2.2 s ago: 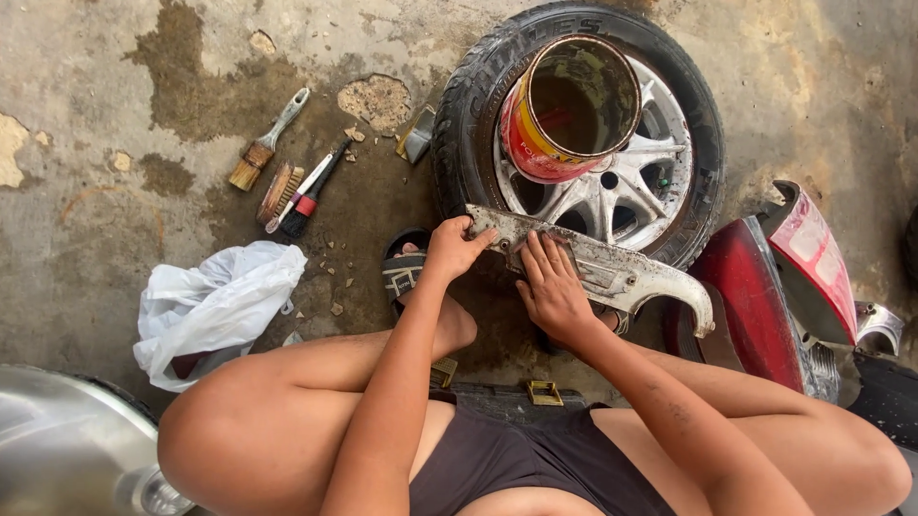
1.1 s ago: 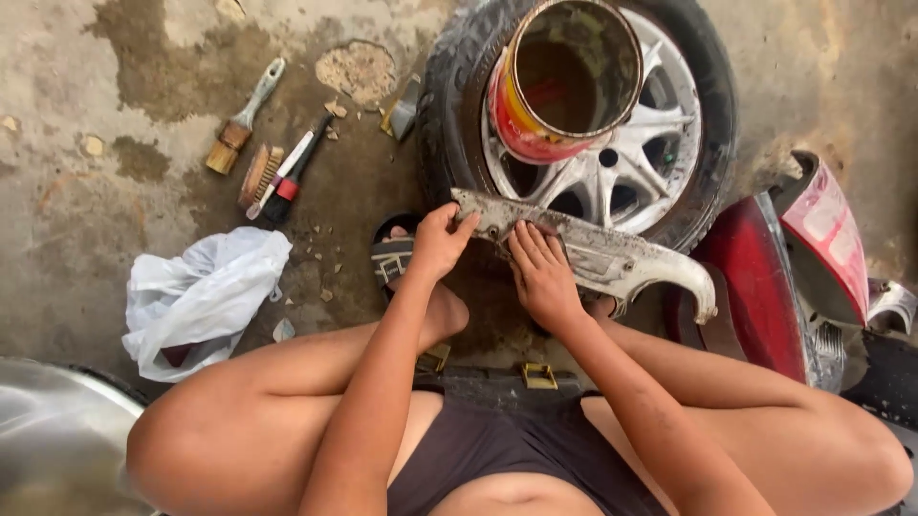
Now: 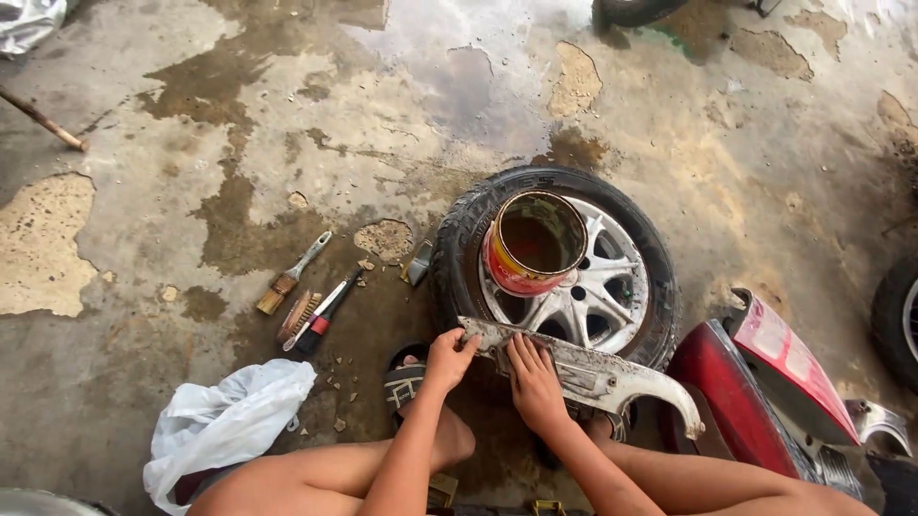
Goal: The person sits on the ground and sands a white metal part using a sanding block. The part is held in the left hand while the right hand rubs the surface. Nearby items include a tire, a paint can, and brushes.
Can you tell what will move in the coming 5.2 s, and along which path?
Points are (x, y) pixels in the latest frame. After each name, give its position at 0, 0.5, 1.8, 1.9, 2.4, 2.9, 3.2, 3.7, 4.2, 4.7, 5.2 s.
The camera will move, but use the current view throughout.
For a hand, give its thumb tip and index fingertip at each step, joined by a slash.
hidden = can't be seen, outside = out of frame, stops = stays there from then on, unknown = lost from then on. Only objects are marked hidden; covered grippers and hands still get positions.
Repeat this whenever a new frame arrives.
reddish-brown sanding pad: (529, 348) (522, 325) (517, 329) (534, 353) (536, 359) (522, 347) (527, 357) (529, 360) (520, 346) (516, 338) (515, 331)
right hand: (510, 370)/(508, 340) (503, 343)/(503, 317) (499, 348)/(497, 320) (514, 376)/(510, 348) (516, 385)/(512, 357) (504, 372)/(500, 345) (512, 381)/(506, 353) (509, 381)/(504, 355) (500, 364)/(496, 342) (498, 355)/(493, 331) (497, 350)/(494, 326)

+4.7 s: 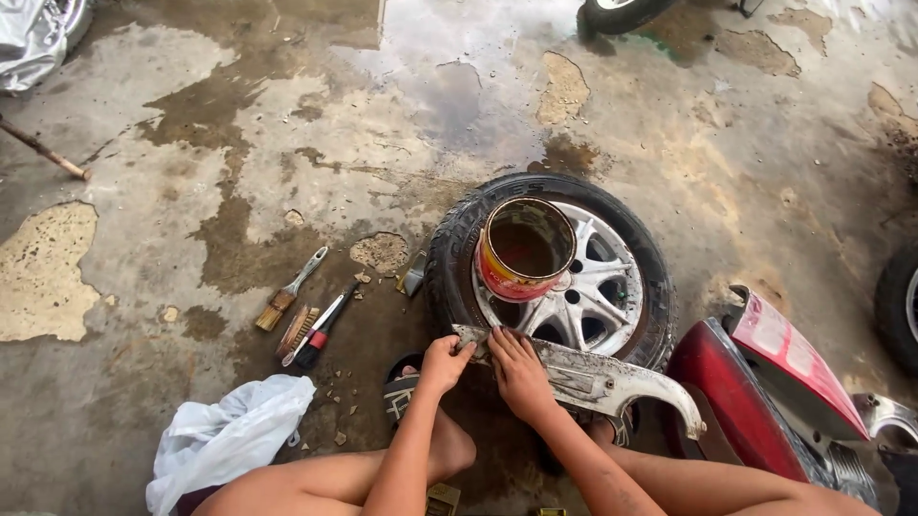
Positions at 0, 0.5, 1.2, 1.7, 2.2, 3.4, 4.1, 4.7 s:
white metal chain guard: (581, 376) (582, 377) (579, 373) (567, 367) (567, 363) (570, 364) (563, 382) (558, 370)
reddish-brown sanding pad: (509, 341) (509, 335) (517, 349) (507, 335) (505, 328) (532, 335) (529, 354) (520, 341)
right hand: (492, 359)/(486, 335) (491, 354)/(487, 331) (502, 373)/(497, 347) (493, 356)/(487, 333) (492, 351)/(481, 332) (539, 363)/(514, 346) (524, 379)/(508, 362) (510, 369)/(493, 348)

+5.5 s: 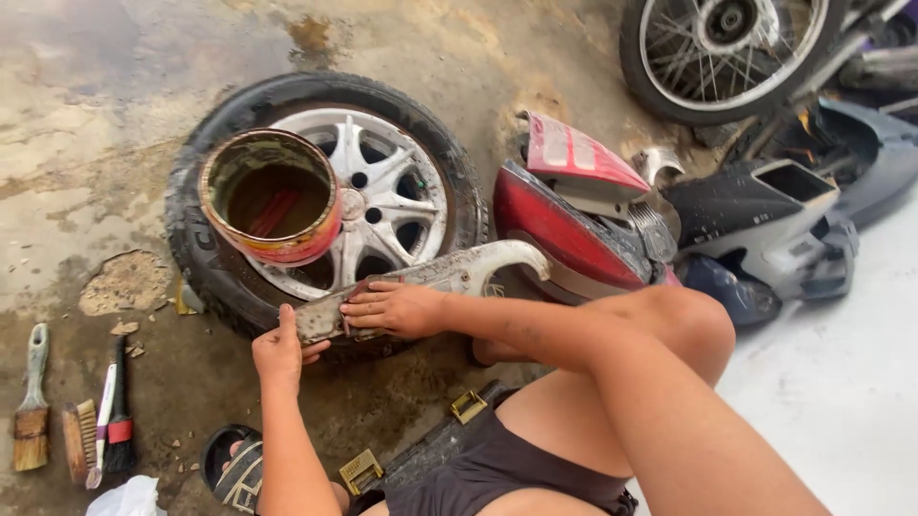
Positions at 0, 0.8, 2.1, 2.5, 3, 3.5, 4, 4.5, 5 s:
white metal chain guard: (416, 287) (419, 286) (439, 285) (431, 291) (429, 286) (423, 291) (423, 290) (409, 294) (409, 291)
reddish-brown sanding pad: (369, 298) (333, 305) (371, 294) (344, 296) (385, 289) (383, 284) (367, 284) (354, 290) (341, 290)
left hand: (288, 309)/(299, 351) (281, 307)/(307, 332) (287, 301)/(291, 347) (282, 303)/(291, 347) (285, 301)/(290, 348) (281, 301)/(290, 349) (288, 307)/(310, 342) (286, 306)/(305, 343) (282, 304)/(302, 343)
right hand: (372, 330)/(344, 320) (320, 336)/(299, 318) (378, 327)/(346, 315) (353, 331)/(322, 318) (399, 320)/(368, 311) (407, 310)/(375, 312) (388, 307)/(363, 313) (373, 313)/(346, 317) (357, 315)/(330, 318)

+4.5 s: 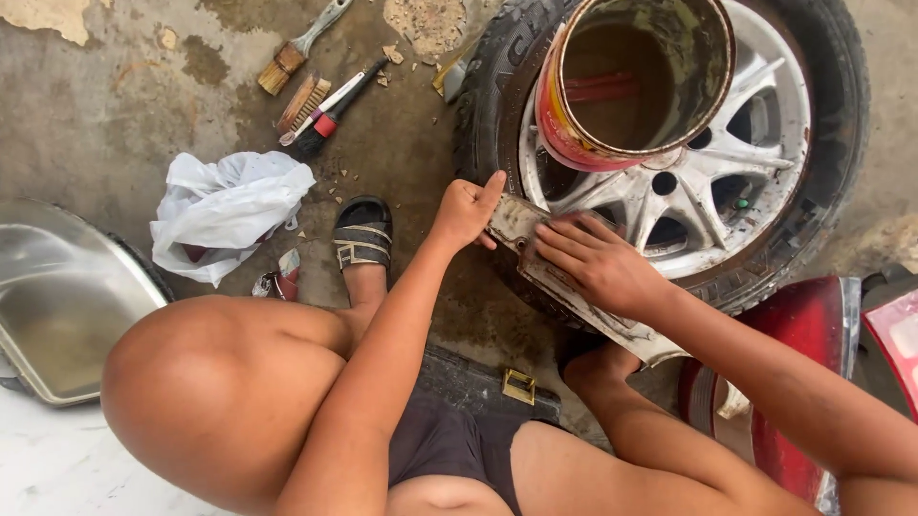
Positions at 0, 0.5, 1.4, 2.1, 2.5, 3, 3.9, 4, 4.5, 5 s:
white metal chain guard: (602, 291) (606, 290) (614, 307) (618, 310) (617, 309) (605, 303) stops
reddish-brown sanding pad: (567, 232) (558, 219) (578, 232) (582, 239) (557, 222) (557, 226) (559, 222) (575, 238) (582, 246) (588, 247)
right hand: (556, 268)/(535, 245) (544, 254)/(522, 230) (566, 264)/(540, 241) (575, 271)/(544, 248) (551, 255)/(522, 232) (541, 260)/(518, 238) (532, 253)/(513, 227) (557, 272)/(536, 247) (559, 271)/(546, 242) (558, 265)/(567, 231)

